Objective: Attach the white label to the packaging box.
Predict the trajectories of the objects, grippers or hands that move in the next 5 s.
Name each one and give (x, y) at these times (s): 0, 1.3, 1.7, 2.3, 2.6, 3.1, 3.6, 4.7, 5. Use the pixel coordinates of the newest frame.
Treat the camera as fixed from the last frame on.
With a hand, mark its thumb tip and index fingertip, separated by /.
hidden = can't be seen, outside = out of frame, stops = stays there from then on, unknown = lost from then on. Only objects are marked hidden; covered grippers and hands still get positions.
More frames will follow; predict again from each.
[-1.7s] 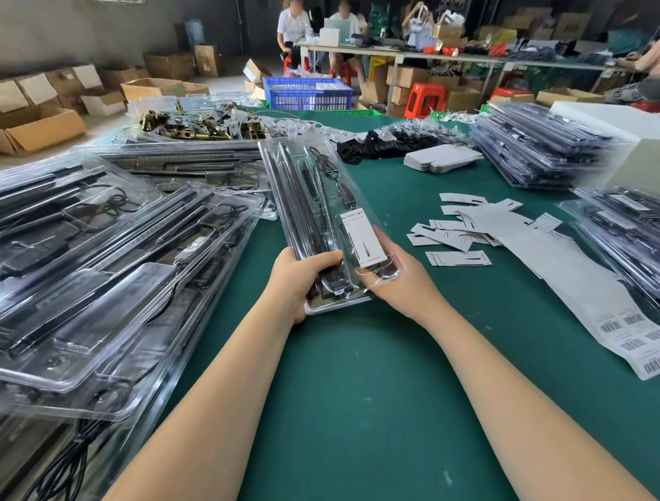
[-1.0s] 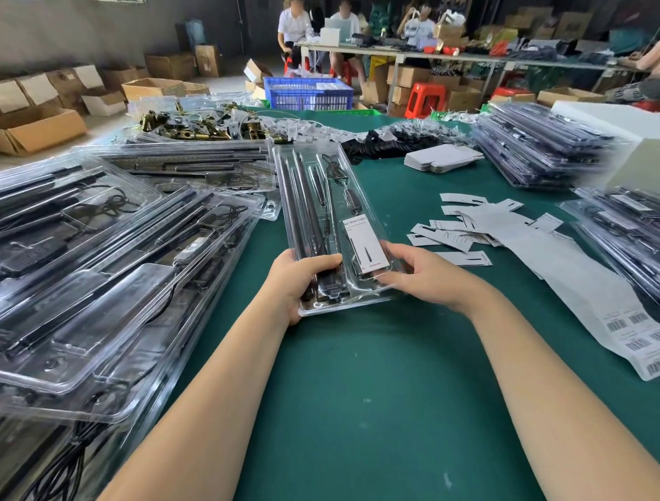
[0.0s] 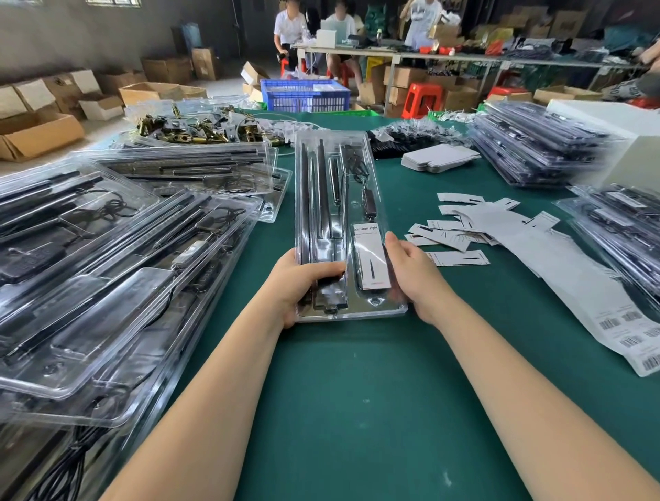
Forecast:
clear blister pack with white label: (342, 225) (379, 193) (376, 202) (424, 184) (432, 179) (436, 176) (431, 180) (400, 212) (406, 208)
left hand: (345, 269)/(331, 259) (373, 263)/(360, 249) (366, 264)/(355, 247) (387, 280)/(396, 270) (378, 282)/(390, 275) (374, 282)/(380, 274) (374, 280)/(379, 273) (368, 270)/(364, 253) (373, 267)/(356, 250)
right hand: (386, 234)/(381, 263) (417, 231)/(402, 242) (404, 224)/(391, 250) (432, 227)/(420, 241) (434, 230)/(424, 241) (433, 231)/(422, 243) (428, 228)/(419, 242) (379, 244)/(384, 241) (378, 246)/(386, 241)

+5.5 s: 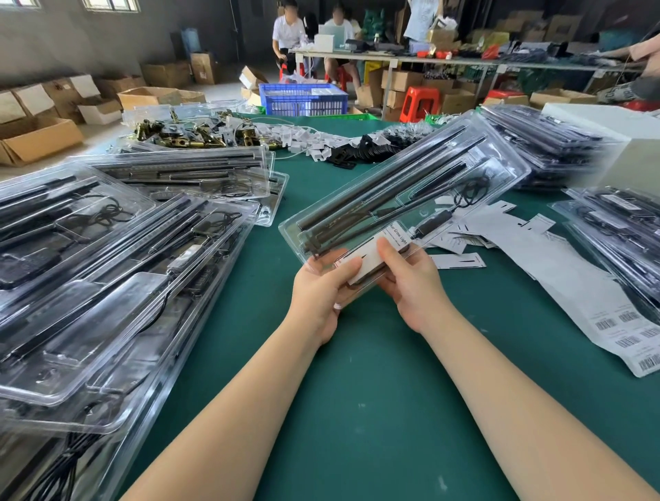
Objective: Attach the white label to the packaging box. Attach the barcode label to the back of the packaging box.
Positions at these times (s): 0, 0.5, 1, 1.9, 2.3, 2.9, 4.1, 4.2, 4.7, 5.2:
clear blister pack with white label: (404, 200) (394, 202) (396, 205) (355, 250) (369, 261) stops
left hand: (356, 261)/(353, 249) (335, 252)/(348, 244) (360, 250)/(366, 246) (286, 250)/(258, 230) (288, 259)/(268, 235) unknown
right hand: (379, 242)/(378, 239) (395, 239)/(442, 217) (411, 246)/(400, 202) (468, 249)/(498, 255) (487, 234)/(507, 212) unknown

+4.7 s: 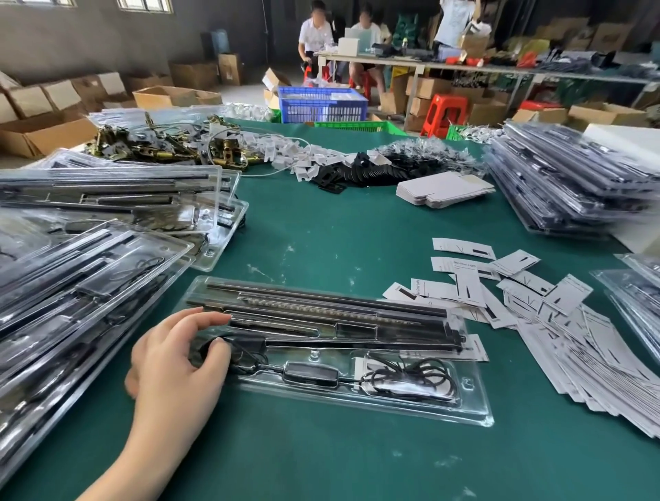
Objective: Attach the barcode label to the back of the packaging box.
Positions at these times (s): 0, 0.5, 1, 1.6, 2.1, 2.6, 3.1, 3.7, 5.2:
long barcode sticker sheet: hidden hidden (274, 428) (266, 385) (246, 438) (224, 459) (233, 427) (334, 368) (593, 434)
small barcode label: hidden hidden hidden hidden hidden hidden (317, 423) (182, 345) (215, 353)

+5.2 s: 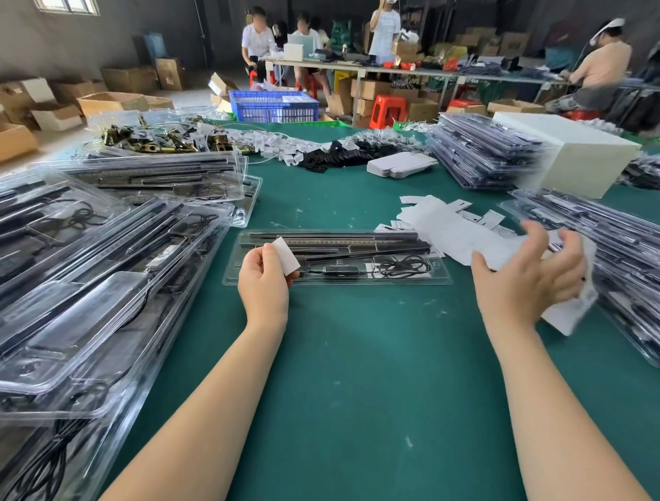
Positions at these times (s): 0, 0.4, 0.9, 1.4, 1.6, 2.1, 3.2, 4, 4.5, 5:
clear blister pack with white label: (338, 257) (338, 257) (338, 257) (338, 257) (338, 257) (338, 257) (335, 256) (359, 259) stops
long barcode sticker sheet: (497, 253) (515, 270) (499, 262) (496, 259) (492, 263) (510, 267) stops
small barcode label: (286, 256) (287, 256) (288, 256) (291, 256) (292, 256) (290, 251) (346, 233) (335, 237) (316, 243) (319, 246)
left hand: (265, 246)/(281, 259) (268, 246)/(283, 260) (270, 246)/(283, 263) (272, 246)/(284, 264) (274, 245)/(286, 264) (274, 240)/(287, 253) (301, 246)/(294, 237) (298, 251)/(299, 251) (293, 246)/(295, 250) (302, 245)/(297, 237)
right hand: (478, 254)/(517, 239) (476, 286)/(491, 294) (463, 272)/(485, 267) (510, 272)/(535, 263) (469, 277)/(499, 259) (532, 266)/(559, 252) (356, 236)/(356, 240) (350, 235)/(351, 237) (330, 238)/(328, 245) (333, 245)/(330, 247)

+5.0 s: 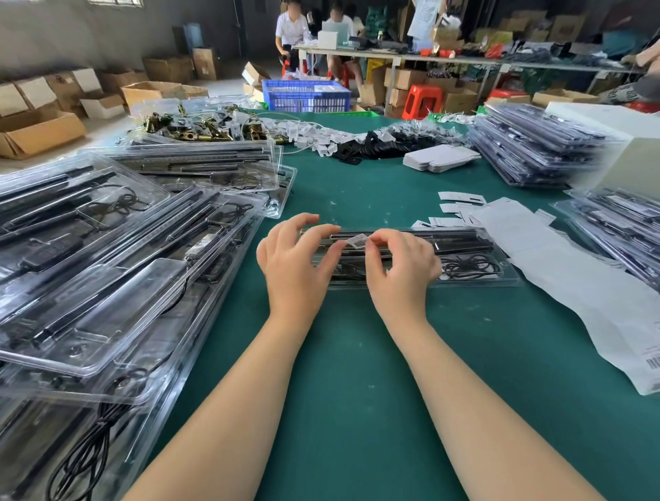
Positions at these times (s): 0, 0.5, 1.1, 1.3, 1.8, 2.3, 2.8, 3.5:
small barcode label: (357, 242) (349, 240) (345, 241) (344, 239) (345, 255) (341, 267) (339, 267) (342, 250)
left hand: (339, 240)/(335, 231) (337, 243)/(337, 245) (329, 239)/(330, 248) (330, 239)/(329, 249) (331, 249)/(327, 260) (325, 263)/(321, 269) (311, 260)/(320, 250) (291, 240)/(275, 228)
right hand: (372, 242)/(368, 243) (362, 251)/(359, 237) (362, 242)/(361, 246) (359, 241)/(359, 246) (362, 247)/(362, 261) (354, 258)/(360, 266) (348, 273)/(364, 245) (357, 273)/(399, 238)

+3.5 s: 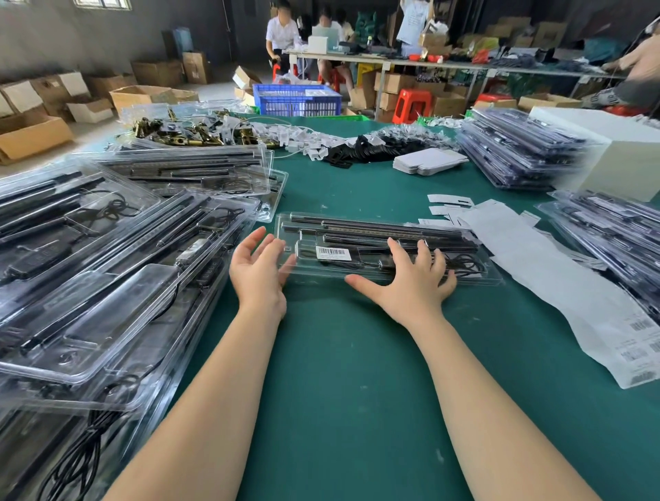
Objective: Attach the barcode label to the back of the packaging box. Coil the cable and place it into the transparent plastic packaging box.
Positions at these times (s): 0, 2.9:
clear blister pack with black rods: (130, 283) (110, 275)
left hand: (282, 244)/(266, 232) (314, 243)/(317, 231)
right hand: (348, 276)/(389, 240) (133, 255)/(158, 259)

